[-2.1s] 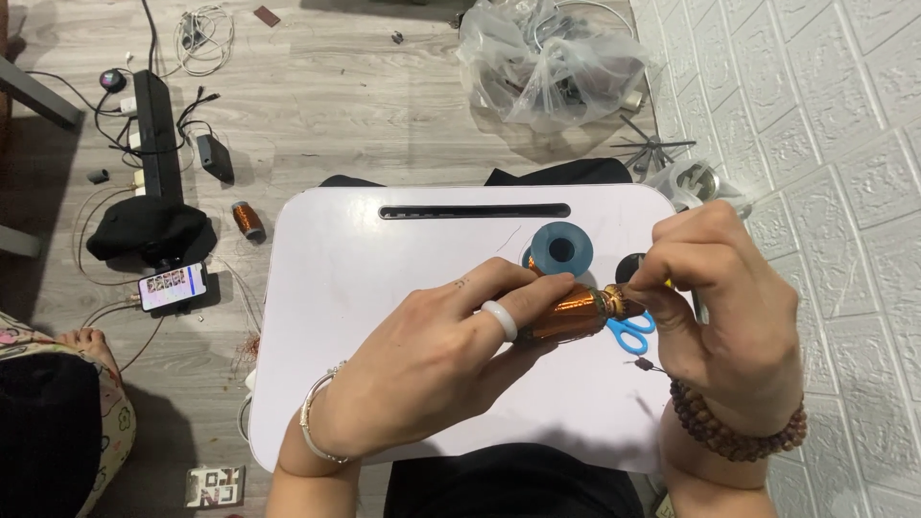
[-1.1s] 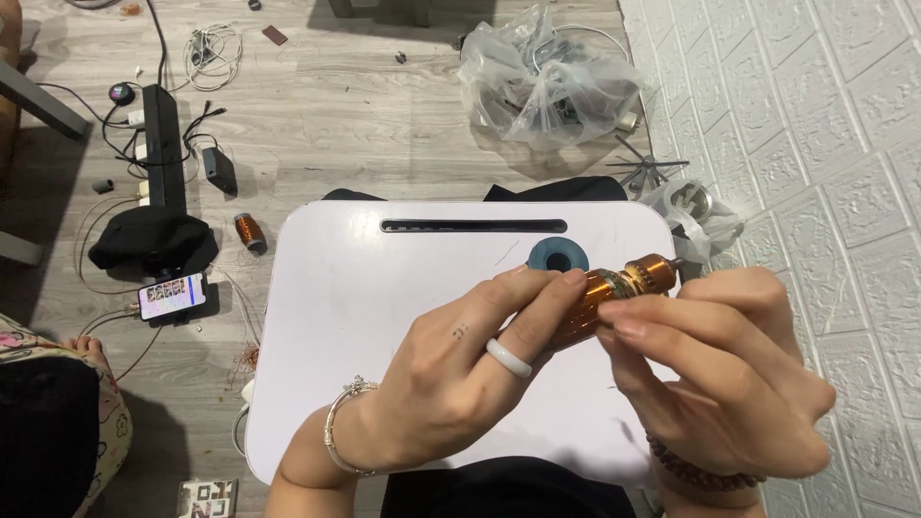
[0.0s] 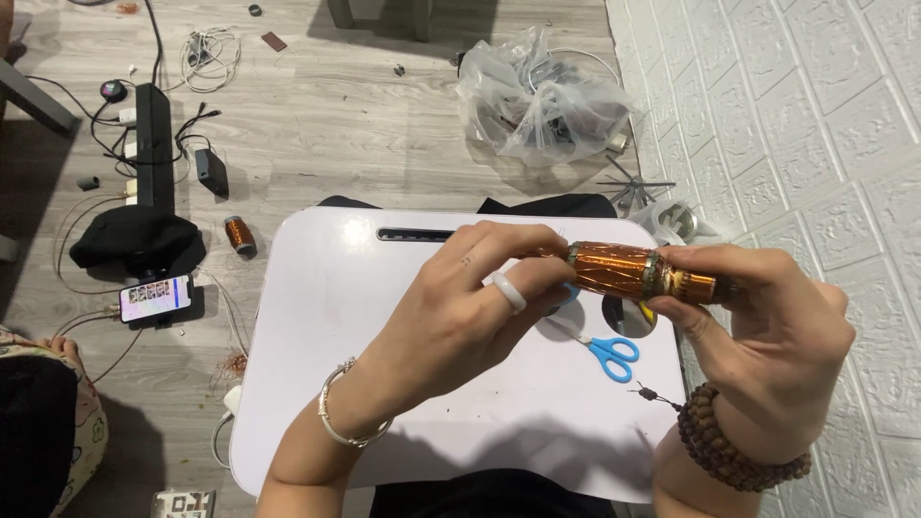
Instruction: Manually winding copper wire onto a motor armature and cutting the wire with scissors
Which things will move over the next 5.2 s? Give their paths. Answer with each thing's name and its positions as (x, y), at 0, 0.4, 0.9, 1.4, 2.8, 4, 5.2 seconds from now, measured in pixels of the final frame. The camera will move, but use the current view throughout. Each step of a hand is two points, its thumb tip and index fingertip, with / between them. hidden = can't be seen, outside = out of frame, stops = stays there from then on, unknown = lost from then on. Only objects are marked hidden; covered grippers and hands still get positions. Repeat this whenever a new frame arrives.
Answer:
copper-wound motor armature: (612, 269) (616, 275) (645, 293) (628, 250) (638, 273) (627, 275) (629, 302)
left hand: (563, 295)/(567, 271) (561, 295)/(562, 270) (565, 319)/(561, 296) (594, 301)/(577, 264) (614, 328)/(615, 323) (590, 318)/(619, 307) (598, 338)/(630, 328)
right hand: (647, 308)/(690, 258) (659, 306)/(696, 252) (703, 305)/(710, 252) (653, 290)/(696, 272) (641, 323)/(691, 333) (616, 342)/(688, 302) (613, 378)/(684, 327)

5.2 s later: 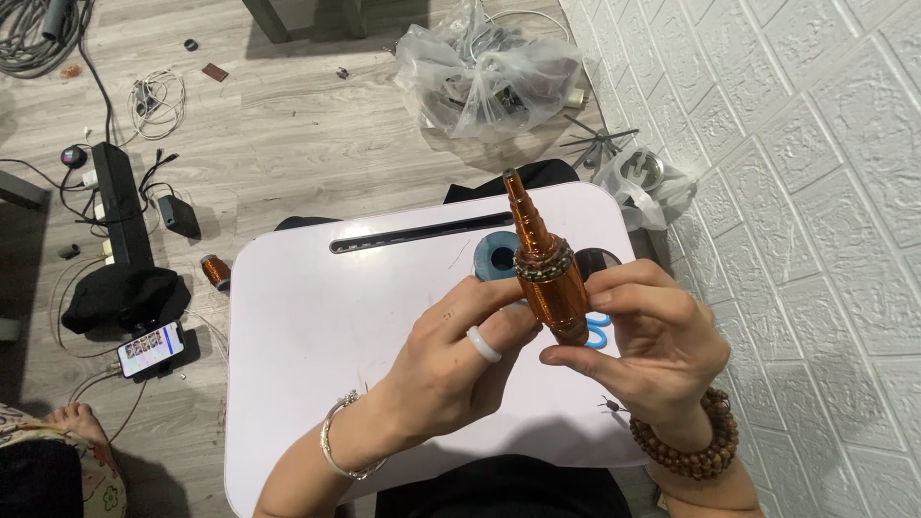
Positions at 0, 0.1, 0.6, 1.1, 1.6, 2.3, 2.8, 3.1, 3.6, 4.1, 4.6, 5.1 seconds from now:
copper-wound motor armature: (551, 285) (551, 285) (548, 279) (550, 272) (552, 274) (557, 278) (528, 268) (558, 271) (490, 255) (460, 247) (459, 263) (478, 275)
left hand: (526, 328)/(548, 314) (526, 327)/(548, 314) (527, 329)/(538, 314) (523, 325)/(544, 301) (533, 322)/(537, 306) (524, 323)/(536, 311) (553, 330)/(525, 311) (563, 373)/(540, 340) (507, 284)/(497, 220) (481, 266)/(474, 210) (471, 279)/(474, 227) (510, 294)/(485, 254)
right hand: (556, 363)/(608, 301) (559, 365)/(607, 303) (549, 336)/(589, 313) (552, 325)/(583, 310) (554, 316)/(579, 311) (560, 323)/(589, 320) (578, 296)/(606, 279) (599, 286)/(608, 263) (558, 277)/(539, 249) (533, 303)/(530, 296) (546, 303)/(538, 303) (522, 335)/(544, 311)

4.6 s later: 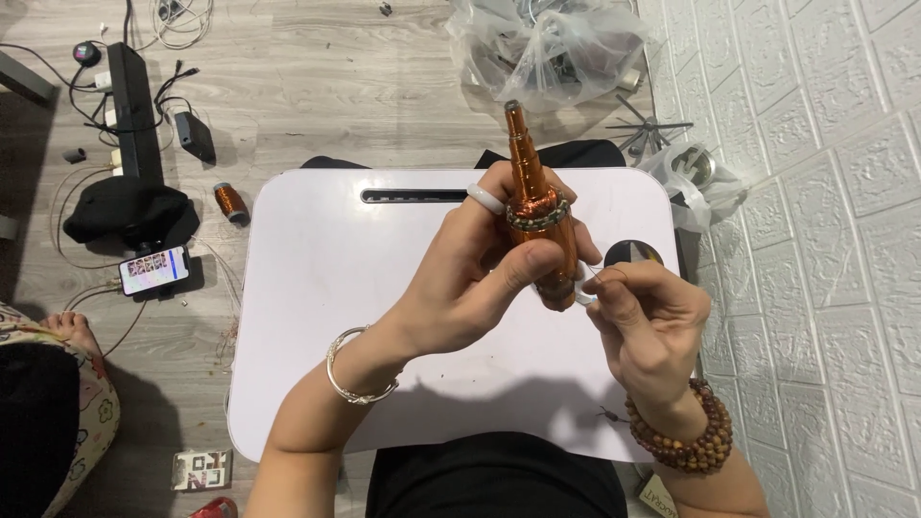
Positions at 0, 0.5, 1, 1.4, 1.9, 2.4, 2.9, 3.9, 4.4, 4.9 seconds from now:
copper-wound motor armature: (544, 235) (560, 251) (571, 266) (569, 269) (565, 268) (567, 271) (569, 272) (595, 255) stops
left hand: (557, 254)/(566, 197) (595, 277)/(570, 229) (592, 259)/(581, 233) (569, 251)/(576, 236) (517, 249)/(587, 229) (535, 271)/(584, 225) (544, 285)/(585, 222) (572, 251)/(606, 206) (573, 252)/(597, 197) (582, 256)/(596, 193)
right hand: (608, 291)/(598, 290) (576, 320)/(610, 299) (580, 313)/(588, 318) (571, 314)/(580, 321) (573, 315)/(586, 322) (570, 321)/(583, 323) (566, 328)/(574, 325) (584, 298)/(588, 306) (586, 296)/(592, 304) (586, 320)/(620, 305)

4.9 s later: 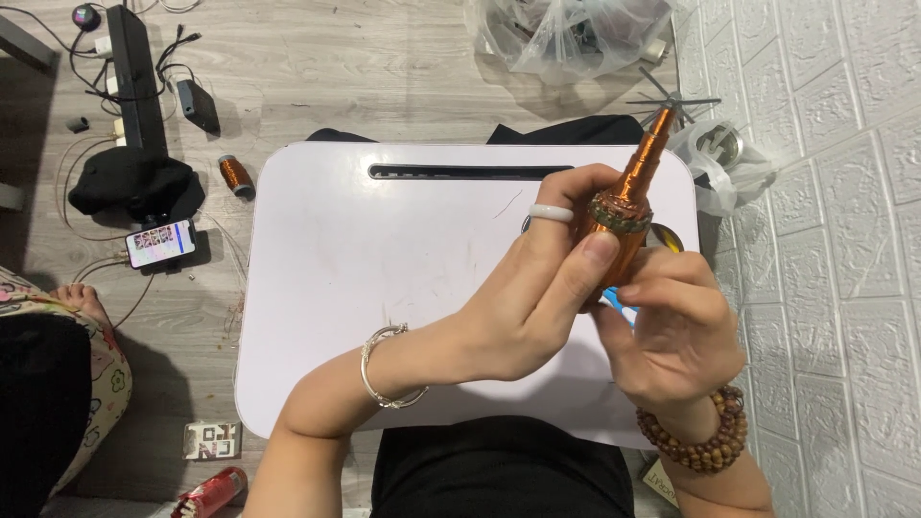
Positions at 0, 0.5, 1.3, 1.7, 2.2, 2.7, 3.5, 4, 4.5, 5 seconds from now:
copper-wound motor armature: (613, 237) (618, 232) (634, 235) (635, 239) (651, 258) (673, 261) (677, 259) (667, 257) (679, 273) (693, 287)
left hand: (601, 244)/(618, 175) (619, 244)/(620, 172) (603, 292)/(636, 164) (609, 297)/(639, 164) (619, 312)/(638, 189) (638, 306)/(643, 298) (639, 319)/(646, 307) (627, 308)/(632, 303) (646, 319)/(635, 316) (656, 360)/(652, 344)
right hand: (600, 310)/(638, 295) (591, 307)/(640, 279) (614, 302)/(656, 289) (620, 294)/(655, 288) (647, 316)/(682, 305) (676, 329)/(710, 314) (693, 309)/(728, 297) (649, 324)/(720, 283) (655, 337)/(711, 331) (660, 349)/(710, 349)

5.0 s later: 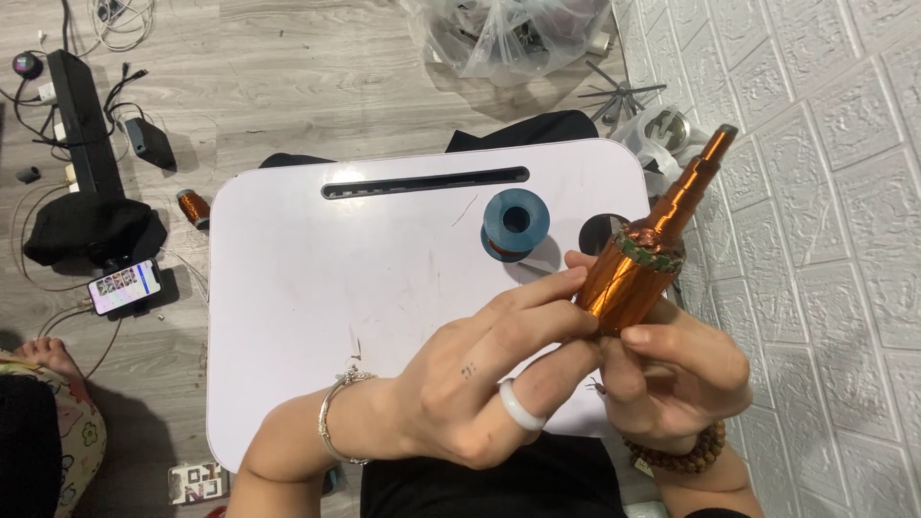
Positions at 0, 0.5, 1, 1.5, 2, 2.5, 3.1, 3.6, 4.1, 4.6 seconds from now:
copper-wound motor armature: (630, 279) (641, 283) (643, 282) (645, 277) (638, 269) (621, 270) stops
left hand: (597, 357)/(589, 342) (596, 370)/(579, 310) (569, 338)/(583, 315) (581, 329)/(583, 315) (571, 332)/(594, 313) (559, 321)/(581, 313) (557, 339)/(579, 328) (555, 341)/(577, 326) (560, 348)/(583, 327) (559, 347)/(578, 333)
right hand: (614, 342)/(655, 338) (607, 345)/(633, 343) (602, 323)/(631, 334) (599, 325)/(638, 322) (597, 330)/(639, 316) (592, 330)/(649, 317) (593, 332)/(656, 330) (596, 324)/(653, 325) (602, 322)/(638, 325) (604, 323)/(646, 323)

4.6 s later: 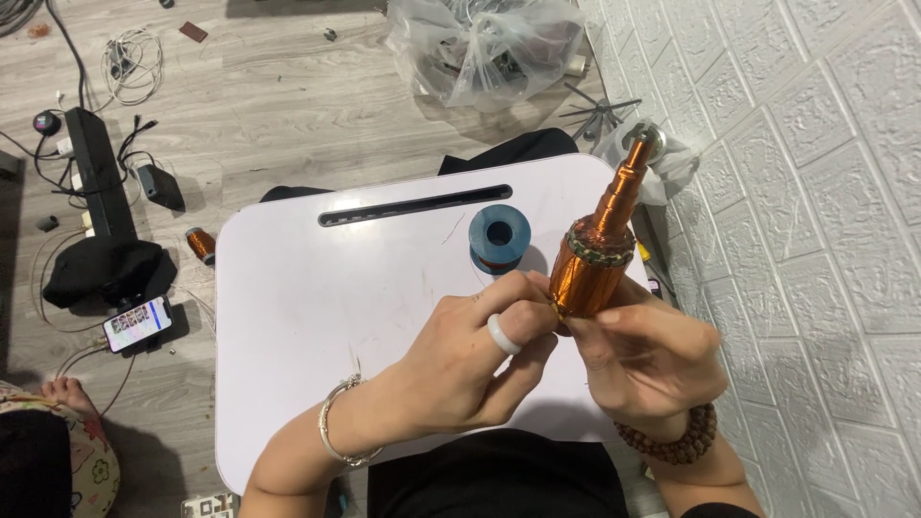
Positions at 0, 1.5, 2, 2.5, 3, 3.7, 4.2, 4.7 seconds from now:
copper-wound motor armature: (590, 268) (576, 277) (547, 292) (540, 294) (531, 290) (555, 324) stops
left hand: (540, 347)/(553, 332) (533, 343)/(545, 328) (546, 335)/(544, 274) (540, 336)/(557, 276) (539, 334)/(560, 281) (547, 369)/(576, 338) (542, 376)/(585, 336) (539, 376)/(576, 344)
right hand: (584, 323)/(621, 319) (564, 334)/(603, 326) (547, 351)/(580, 363) (536, 332)/(583, 315) (547, 334)/(578, 311) (596, 379)/(581, 282) (592, 388)/(600, 291) (593, 384)/(597, 291)

